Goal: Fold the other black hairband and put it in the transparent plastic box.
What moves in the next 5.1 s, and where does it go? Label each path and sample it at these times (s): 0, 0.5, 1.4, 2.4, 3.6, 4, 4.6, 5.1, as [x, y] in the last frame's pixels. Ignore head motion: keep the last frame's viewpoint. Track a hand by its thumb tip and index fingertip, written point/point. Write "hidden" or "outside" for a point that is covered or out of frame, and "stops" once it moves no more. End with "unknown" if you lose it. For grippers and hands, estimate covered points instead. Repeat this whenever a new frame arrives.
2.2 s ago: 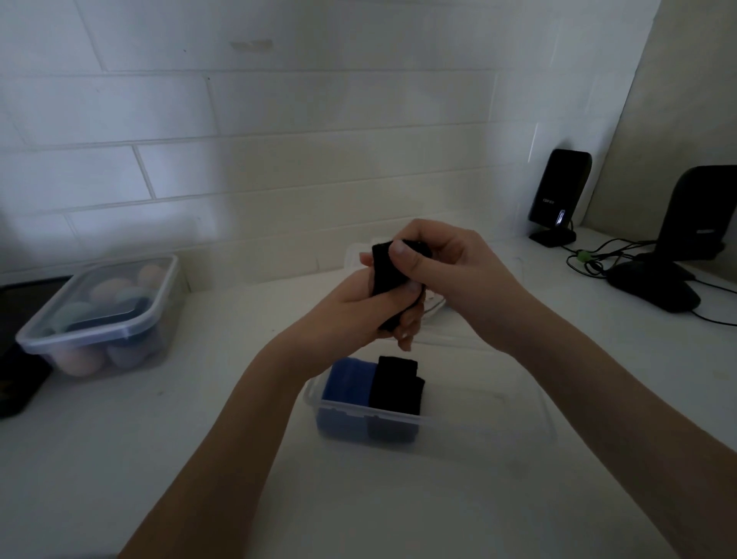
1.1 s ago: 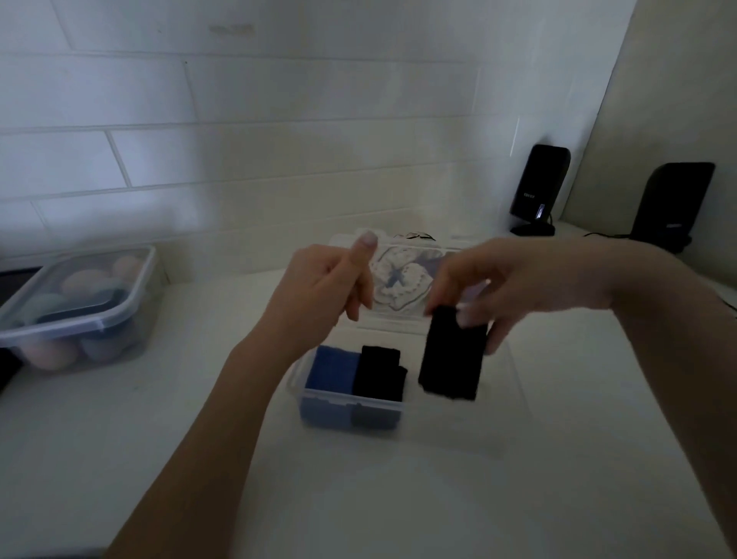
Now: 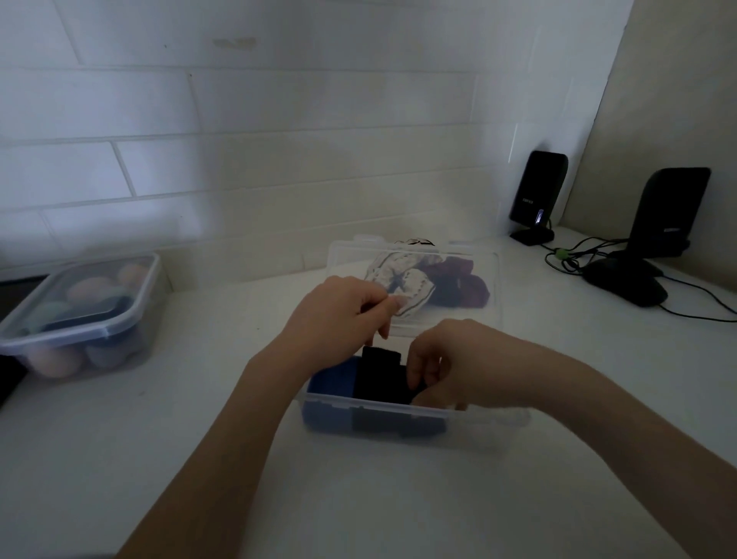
black hairband: [441, 286] [445, 282] [469, 228] [358, 288] [371, 261] [381, 289] [390, 299] [376, 296]
left hand: [401, 291]/[385, 331] [394, 277]/[380, 321] [398, 283]/[382, 325] [336, 233]/[358, 225] [349, 222]/[380, 225] [344, 227]/[352, 195] [379, 248]/[371, 224] [349, 229]/[338, 226]
right hand: [403, 411]/[408, 395] [443, 295]/[452, 273] [485, 193]/[490, 194] [346, 246]/[331, 210] [365, 202]/[349, 177] [356, 210]/[344, 200] [357, 221]/[353, 214] [347, 230]/[332, 215]

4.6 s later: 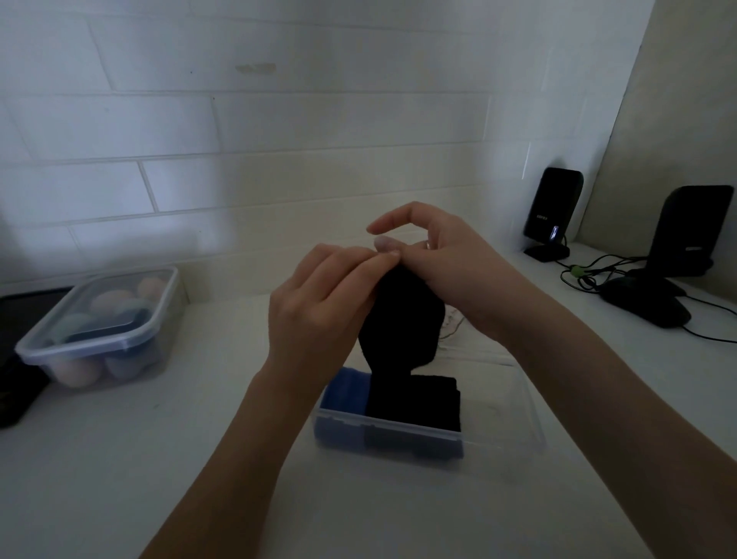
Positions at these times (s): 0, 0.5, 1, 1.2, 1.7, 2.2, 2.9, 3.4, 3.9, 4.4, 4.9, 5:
black hairband: [402, 317] [388, 315] [380, 271] [384, 266] [380, 263] [396, 241] [351, 274] [366, 259] [350, 276] [369, 255] [377, 257] [377, 257]
left hand: [391, 267]/[384, 243] [362, 249]/[351, 246] [345, 229]/[373, 233] [396, 248]/[397, 233] [399, 276]/[399, 243] [400, 275]/[397, 280] [328, 234]/[350, 239] [362, 263]/[373, 234] [346, 248]/[366, 237] [360, 258]/[375, 231] [392, 269]/[389, 237] [393, 280]/[388, 237]
right hand: [370, 240]/[367, 233] [360, 250]/[346, 234] [379, 264]/[368, 167] [377, 258]/[374, 183] [363, 251]/[380, 205] [391, 211]/[390, 197] [373, 299]/[349, 283] [374, 259]/[367, 251] [356, 311]/[346, 291] [374, 235]/[373, 261] [375, 238]/[392, 253] [375, 241]/[396, 239]

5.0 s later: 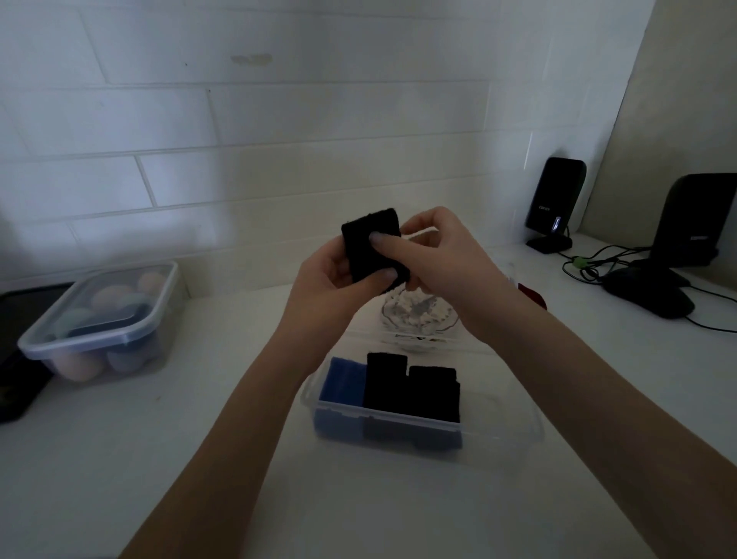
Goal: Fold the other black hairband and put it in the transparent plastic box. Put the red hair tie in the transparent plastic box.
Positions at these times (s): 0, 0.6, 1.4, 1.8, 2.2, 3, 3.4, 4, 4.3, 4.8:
black hairband: [374, 249] [401, 270] [487, 407] [491, 419] [490, 425] [490, 425] [501, 408] stops
red scrunchie hair tie: [525, 297] [525, 297] [525, 297] [525, 297] [525, 297] [525, 297] [525, 297] [508, 295] [502, 223] [403, 258]
left hand: [391, 272]/[385, 228] [401, 277]/[415, 265] [438, 364]/[424, 382] [428, 390]/[427, 389] [427, 395]/[424, 389] [429, 386]/[424, 380] [409, 294]/[385, 322] [414, 307]/[374, 339] [417, 293]/[414, 302] [372, 244]/[382, 264]
right hand: [372, 233]/[394, 231] [384, 233]/[391, 236] [470, 376]/[483, 377] [457, 376]/[458, 372] [445, 413]/[411, 399] [457, 400]/[434, 390] [556, 266]/[533, 258] [504, 277]/[511, 290] [509, 198]/[500, 199] [414, 259]/[406, 247]

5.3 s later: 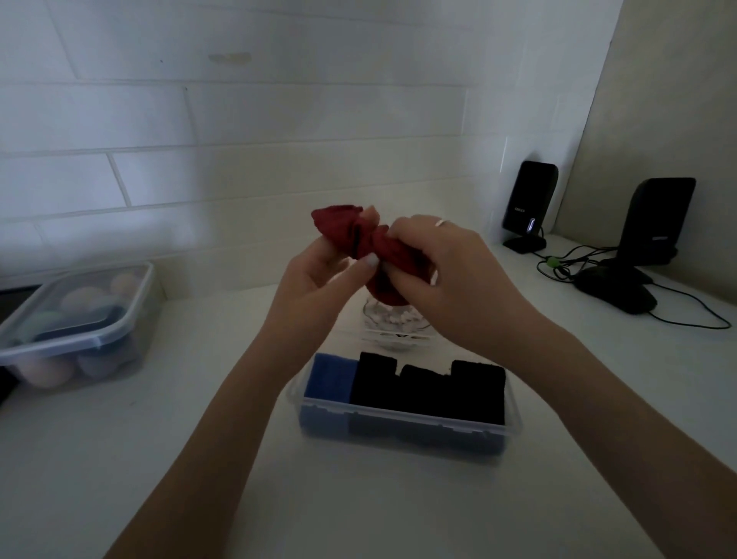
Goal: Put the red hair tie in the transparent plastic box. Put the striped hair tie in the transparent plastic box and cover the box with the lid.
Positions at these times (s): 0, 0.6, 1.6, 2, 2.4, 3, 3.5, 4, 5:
red scrunchie hair tie: [375, 249] [368, 290] [344, 377] [347, 377] [353, 375] [353, 374] [348, 370] stops
striped hair tie: [398, 316] [398, 316] [398, 316] [398, 316] [398, 316] [398, 316] [398, 316] [459, 287] [480, 180]
left hand: [376, 254]/[379, 215] [365, 296]/[389, 266] [334, 354]/[342, 347] [342, 385]/[363, 354] [351, 388]/[351, 366] [325, 374]/[358, 348] [302, 310]/[336, 319] [296, 310]/[328, 318] [399, 243]/[407, 222]
right hand: [384, 259]/[387, 263] [366, 278]/[363, 265] [357, 367]/[355, 349] [348, 385]/[350, 358] [351, 383]/[351, 358] [374, 316]/[371, 301] [460, 299]/[448, 273] [477, 269]/[471, 269] [477, 151]/[464, 173]

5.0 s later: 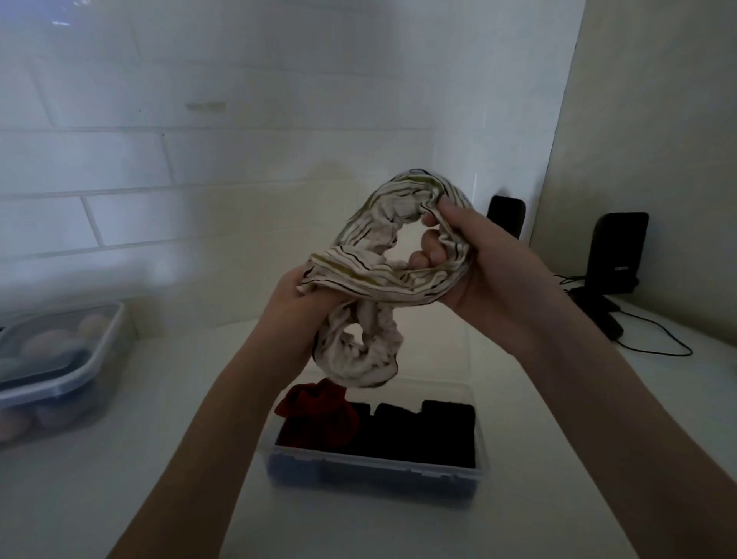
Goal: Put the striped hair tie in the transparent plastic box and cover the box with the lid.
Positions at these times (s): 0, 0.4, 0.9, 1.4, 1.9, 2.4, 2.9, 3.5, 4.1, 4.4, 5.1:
striped hair tie: [386, 274] [383, 278] [381, 274] [355, 277] [358, 275] [369, 285] [380, 311] [411, 424] [404, 433] [404, 444] [405, 454]
left hand: [365, 286]/[374, 264] [359, 296]/[374, 286] [350, 313]/[363, 306] [352, 305]/[374, 270] [342, 298]/[360, 235] [351, 283]/[372, 281] [349, 310]/[350, 299] [376, 406]/[383, 380] [377, 395]/[399, 396] [385, 428]/[369, 431] [390, 438]/[412, 406]
right hand: [435, 199]/[423, 221] [426, 215]/[429, 218] [418, 229]/[402, 228] [375, 271]/[375, 268] [343, 317]/[347, 264] [375, 291]/[367, 274] [413, 302]/[416, 300] [446, 393]/[441, 374] [433, 409]/[398, 380] [412, 447]/[411, 422] [423, 465]/[427, 426]

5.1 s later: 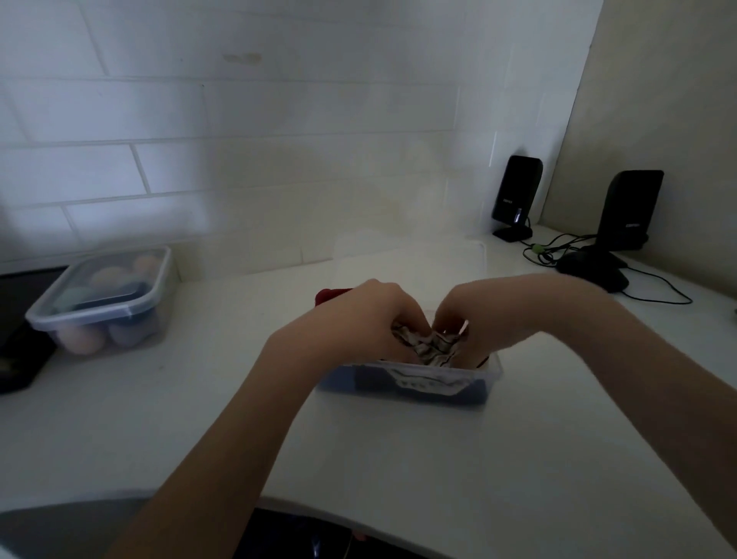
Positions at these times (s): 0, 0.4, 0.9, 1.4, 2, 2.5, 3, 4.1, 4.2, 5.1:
red scrunchie hair tie: [330, 297] [330, 297] [330, 297] [347, 325] [358, 338] [367, 339] [352, 354] hidden hidden hidden
left hand: [417, 351]/[435, 329] [420, 356]/[434, 330] [426, 359]/[435, 332] [330, 309]/[356, 292] [361, 336]/[368, 338] [374, 368]/[381, 319] [418, 346]/[421, 309] [403, 361]/[401, 322] [402, 361]/[400, 323] [400, 362]/[398, 329]
right hand: [445, 373]/[447, 348] [476, 357]/[460, 339] [479, 366]/[466, 345] [408, 320]/[381, 280] [375, 337]/[366, 334] [408, 354]/[376, 313] [448, 359]/[408, 322] [478, 351]/[465, 342] [479, 370]/[459, 342] [480, 353]/[468, 336]

